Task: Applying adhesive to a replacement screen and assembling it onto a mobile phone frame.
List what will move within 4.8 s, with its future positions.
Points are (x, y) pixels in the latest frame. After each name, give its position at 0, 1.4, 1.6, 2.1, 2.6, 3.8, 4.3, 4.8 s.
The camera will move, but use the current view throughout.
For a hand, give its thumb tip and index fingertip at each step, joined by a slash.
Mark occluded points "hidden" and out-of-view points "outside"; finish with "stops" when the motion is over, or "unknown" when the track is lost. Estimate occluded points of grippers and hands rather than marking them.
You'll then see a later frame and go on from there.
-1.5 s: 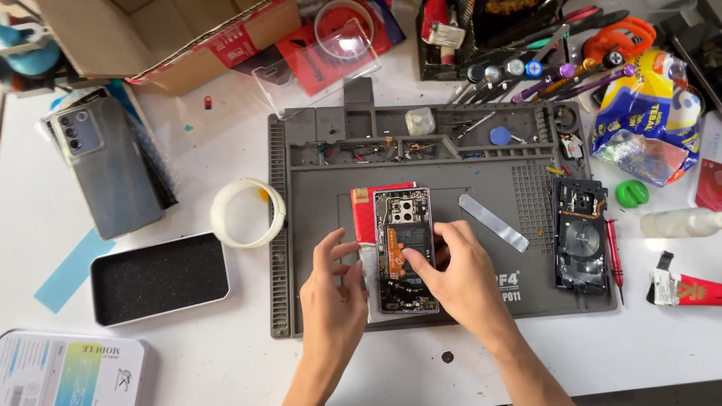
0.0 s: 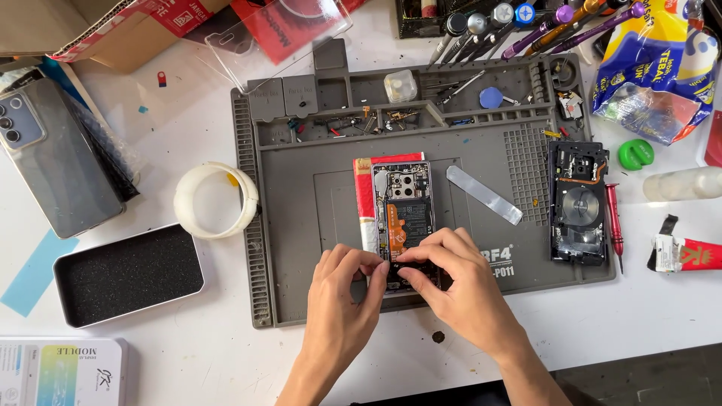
flat metal pry tool: (484, 194) (484, 194) (484, 194) (484, 194) (484, 194) (472, 194) (379, 216) (364, 213)
left hand: (384, 267)/(381, 274) (382, 277)/(373, 261) (382, 277)/(373, 270) (382, 274)/(374, 275) (388, 276)/(384, 258) (394, 280)/(386, 278) stops
right hand: (402, 272)/(400, 261) (408, 276)/(405, 272) (407, 275)/(405, 273) (404, 275)/(407, 272) (406, 276)/(406, 265) (471, 205)/(476, 188) (375, 213)/(384, 208) (359, 215)/(373, 209)

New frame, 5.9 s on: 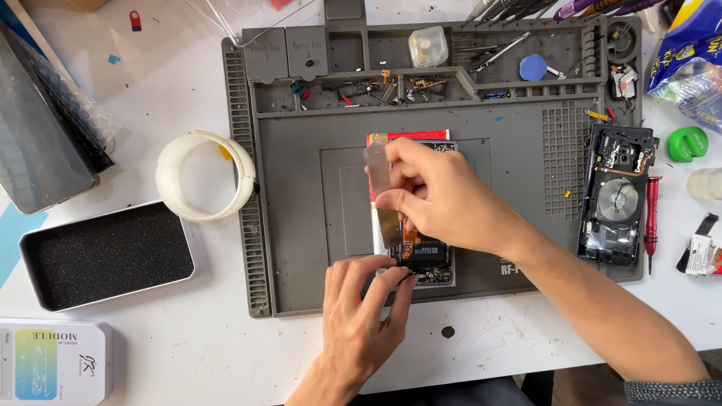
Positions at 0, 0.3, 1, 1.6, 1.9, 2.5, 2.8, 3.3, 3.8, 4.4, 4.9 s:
flat metal pry tool: (385, 197) (449, 182) (514, 191) stops
left hand: (409, 273)/(406, 273) (407, 270)/(401, 258) (404, 260)/(397, 249) (402, 251)/(397, 248) (405, 253)/(396, 246) (408, 261)/(400, 253) (410, 265)/(399, 255) (407, 268)/(398, 255) (406, 280)/(398, 255) (403, 282)/(398, 247) (406, 283)/(398, 246)
right hand: (378, 197)/(380, 185) (448, 193)/(437, 195) (455, 222)/(432, 229) (439, 231)/(407, 244) (440, 231)/(407, 244) (437, 230)/(401, 242) (454, 227)/(405, 244) (457, 234)/(405, 244) (455, 242)/(412, 249) (456, 274)/(422, 273) (438, 269)/(421, 267)

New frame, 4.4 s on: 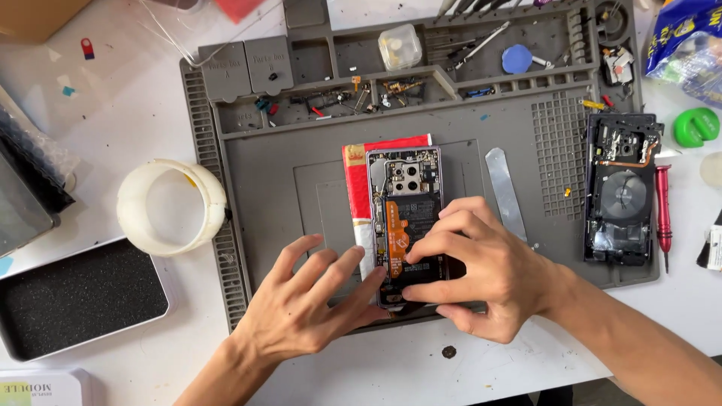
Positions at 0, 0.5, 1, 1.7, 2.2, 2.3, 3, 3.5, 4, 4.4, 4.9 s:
right hand: (448, 295)/(409, 297) (427, 291)/(408, 291) (426, 292)/(407, 291) (418, 294)/(404, 290) (420, 298)/(407, 291) (420, 299)/(408, 291) (424, 297)/(408, 293) (424, 299)/(408, 292) (426, 296)/(410, 292) (424, 297)/(409, 291) (423, 299)/(413, 276)

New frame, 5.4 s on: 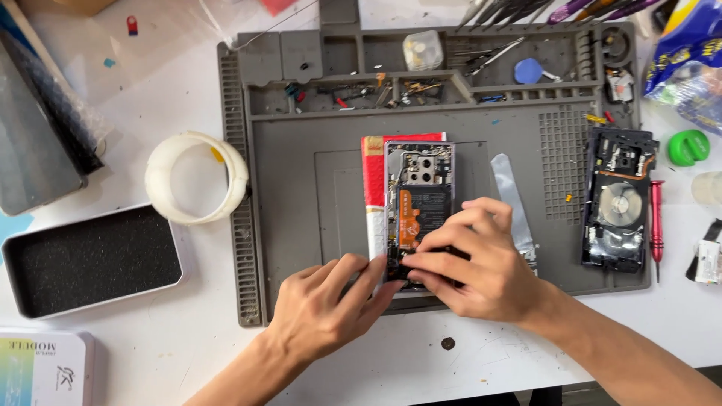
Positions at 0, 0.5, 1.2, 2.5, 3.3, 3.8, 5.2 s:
left hand: (401, 278)/(380, 263) (393, 278)/(374, 267) (395, 278)/(386, 278) (391, 280)/(386, 281) (391, 271)/(366, 272) (394, 272)/(386, 255) (407, 281)/(384, 260)
right hand: (413, 268)/(407, 263) (400, 266)/(399, 255) (402, 278)/(407, 266) (427, 264)/(406, 275) (405, 261)/(400, 248) (406, 263)/(401, 250) (417, 256)/(407, 251)

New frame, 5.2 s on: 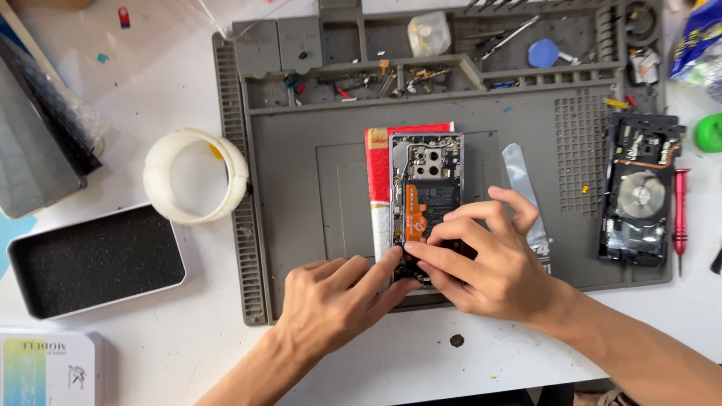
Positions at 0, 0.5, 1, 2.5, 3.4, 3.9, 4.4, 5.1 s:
left hand: (415, 279)/(391, 258) (412, 292)/(374, 270) (412, 291)/(370, 277) (408, 289)/(387, 265) (417, 295)/(367, 254) (417, 296)/(373, 256) (418, 295)/(373, 250) (420, 286)/(381, 250)
right hand: (424, 254)/(414, 248) (422, 278)/(399, 247) (433, 296)/(400, 256) (422, 268)/(400, 255) (427, 274)/(400, 256) (434, 276)/(401, 253) (432, 282)/(396, 252) (440, 278)/(401, 246)

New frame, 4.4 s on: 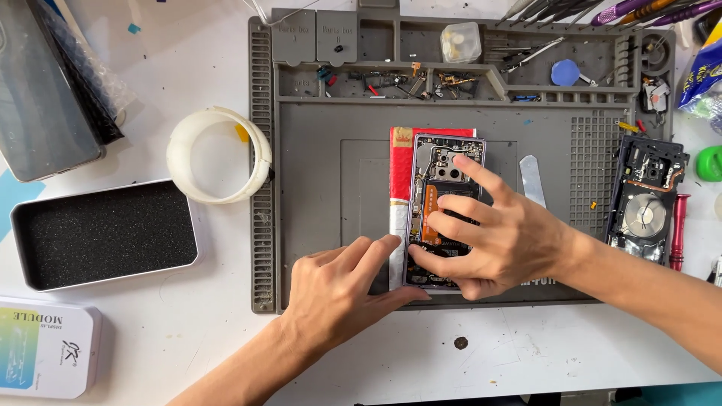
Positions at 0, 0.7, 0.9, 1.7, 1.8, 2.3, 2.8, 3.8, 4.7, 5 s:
left hand: (430, 292)/(391, 245) (434, 284)/(400, 245) (434, 285)/(406, 245) (431, 284)/(403, 251) (434, 285)/(409, 248) (432, 279)/(419, 244) stops
right hand: (452, 278)/(415, 248) (460, 275)/(421, 242) (458, 276)/(423, 241) (486, 253)/(434, 235) (512, 230)/(471, 212) (528, 229)/(509, 221) (479, 278)/(475, 274) (456, 289)/(463, 274) (463, 284)/(469, 274) (451, 290)/(468, 277)

